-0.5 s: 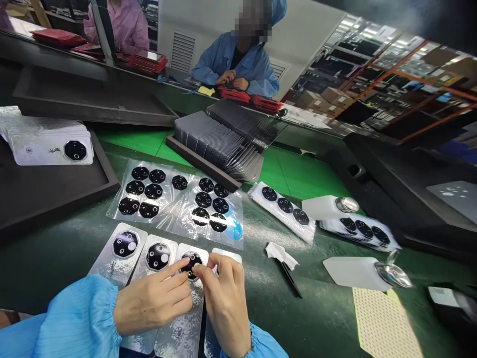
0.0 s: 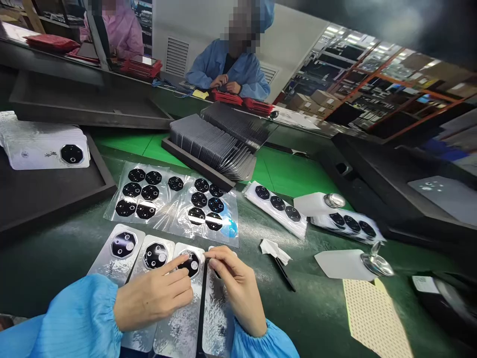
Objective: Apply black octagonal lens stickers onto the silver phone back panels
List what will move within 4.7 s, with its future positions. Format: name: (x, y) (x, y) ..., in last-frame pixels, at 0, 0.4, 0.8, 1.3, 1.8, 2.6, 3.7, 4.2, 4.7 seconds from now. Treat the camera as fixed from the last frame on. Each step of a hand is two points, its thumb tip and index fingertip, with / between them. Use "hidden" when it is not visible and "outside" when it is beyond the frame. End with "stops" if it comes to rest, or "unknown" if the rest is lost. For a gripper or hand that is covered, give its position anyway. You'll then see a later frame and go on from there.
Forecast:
left hand: (183, 287)/(184, 295) (168, 278)/(172, 291) (171, 277)/(173, 289) (174, 279)/(176, 284) (176, 280)/(177, 284) (175, 280)/(176, 284) (122, 308)/(132, 306) (126, 326)/(119, 336) (132, 328)/(137, 312)
right hand: (213, 257)/(203, 257) (215, 257)/(208, 258) (213, 258)/(213, 245) (194, 256)/(187, 259) (195, 257)/(184, 261) (194, 252)/(187, 259) unknown

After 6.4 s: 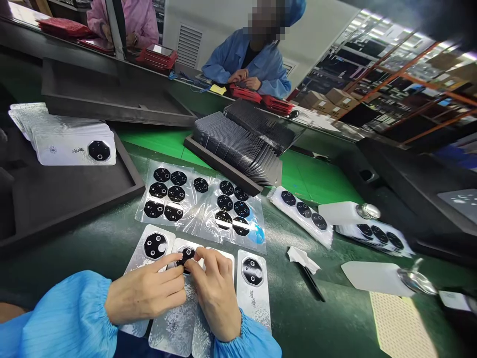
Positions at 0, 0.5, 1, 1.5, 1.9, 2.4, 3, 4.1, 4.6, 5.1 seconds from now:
left hand: (179, 284)/(175, 294) (179, 283)/(176, 293) (180, 282)/(174, 294) (173, 273)/(170, 285) (174, 273)/(172, 283) (174, 274)/(171, 284) (174, 274)/(171, 284) (159, 303)/(159, 306) (141, 274)/(142, 280) (141, 276)/(143, 280)
right hand: (199, 267)/(186, 264) (199, 266)/(187, 267) (207, 256)/(198, 257) (206, 255)/(197, 255) (204, 254)/(194, 257) (195, 255)/(183, 258) (193, 254)/(183, 260) (210, 246)/(212, 250) (220, 260)/(209, 261) (193, 267)/(189, 271)

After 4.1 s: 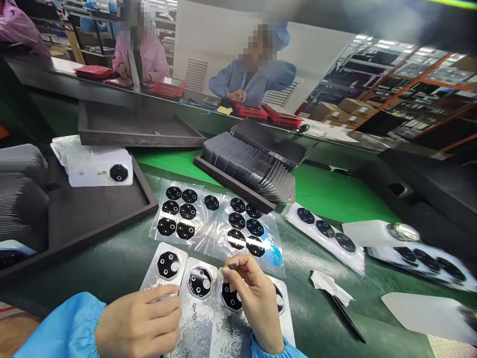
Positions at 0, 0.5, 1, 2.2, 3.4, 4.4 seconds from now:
left hand: (174, 324)/(174, 328) (156, 292)/(157, 298) (157, 294)/(158, 298) (159, 293)/(157, 299) (154, 285)/(155, 293) (154, 279)/(156, 288)
right hand: (224, 266)/(227, 270) (235, 281)/(224, 282) (208, 288)/(203, 291) (175, 271)/(164, 274) (192, 253)/(193, 256) (179, 256)/(175, 259)

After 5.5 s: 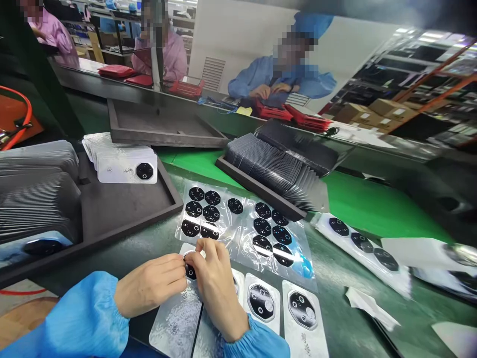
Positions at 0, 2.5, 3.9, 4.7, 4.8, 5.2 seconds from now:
silver phone back panel: (305, 332) (305, 332) (227, 322) (225, 328) (225, 328) (222, 324)
left hand: (183, 280)/(178, 292) outside/(260, 351) (242, 311)/(222, 261) (245, 317)/(231, 264) (241, 315)/(224, 263) (231, 309)/(211, 261)
right hand: (196, 256)/(188, 259) (370, 313)/(352, 294) (282, 261)/(283, 243) stops

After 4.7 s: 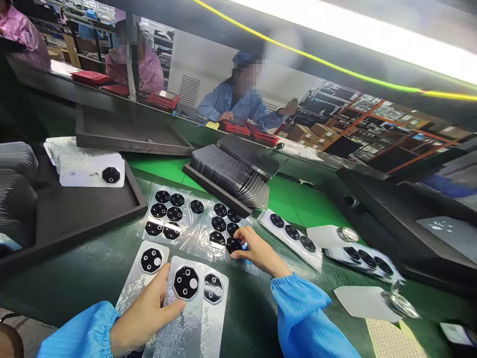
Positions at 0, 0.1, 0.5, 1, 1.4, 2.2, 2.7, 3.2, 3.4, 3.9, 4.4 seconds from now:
silver phone back panel: (180, 316) (180, 317) (178, 315) (179, 316) (178, 310) (178, 307) (177, 306) (178, 307) (178, 307) (179, 312) (178, 314)
black octagonal lens sticker: (233, 246) (233, 245) (234, 246) (237, 248) (240, 252) (240, 250) (240, 251) (240, 252) (240, 252) (196, 285) (189, 283)
left hand: (190, 297)/(187, 257) (187, 297)/(181, 257) (181, 294)/(172, 257) (187, 298)/(189, 260) (184, 291)/(188, 258) (184, 289)/(188, 259) (184, 289)/(188, 258) (182, 290)/(187, 255) (183, 289)/(188, 257) (183, 298)/(192, 265) (181, 298)/(189, 278)
right hand: (234, 254)/(235, 240) (234, 253)/(236, 240) (234, 253)/(233, 240) (237, 255)/(236, 239) (237, 256)/(240, 244) (238, 255)/(240, 245) (237, 256)/(240, 245) (237, 257)/(239, 246) (238, 257)/(240, 245) (200, 298)/(195, 270) (192, 296)/(189, 269)

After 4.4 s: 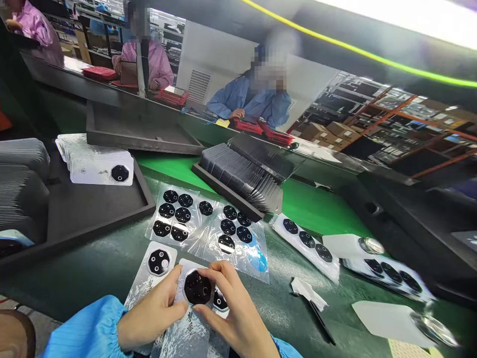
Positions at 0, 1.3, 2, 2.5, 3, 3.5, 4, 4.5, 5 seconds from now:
silver phone back panel: (186, 320) (187, 325) (186, 327) (185, 326) (185, 325) (186, 329) (191, 337) (204, 310) (101, 168)
black octagonal lens sticker: (198, 288) (198, 290) (197, 293) (195, 293) (194, 291) (196, 293) (202, 304) (212, 304) (119, 178)
left hand: (189, 304)/(197, 282) (190, 308)/(200, 280) (192, 287)/(184, 266) (191, 283)/(188, 265) (188, 273)/(185, 263) (208, 310)/(204, 287) (201, 299)/(209, 289) (209, 326)/(201, 306) (108, 176)/(109, 174)
right hand: (200, 301)/(198, 274) (199, 307)/(196, 276) (195, 307)/(195, 278) (188, 313)/(195, 277) (212, 288)/(206, 270) (217, 293)/(207, 276) (212, 290)/(204, 291) unknown

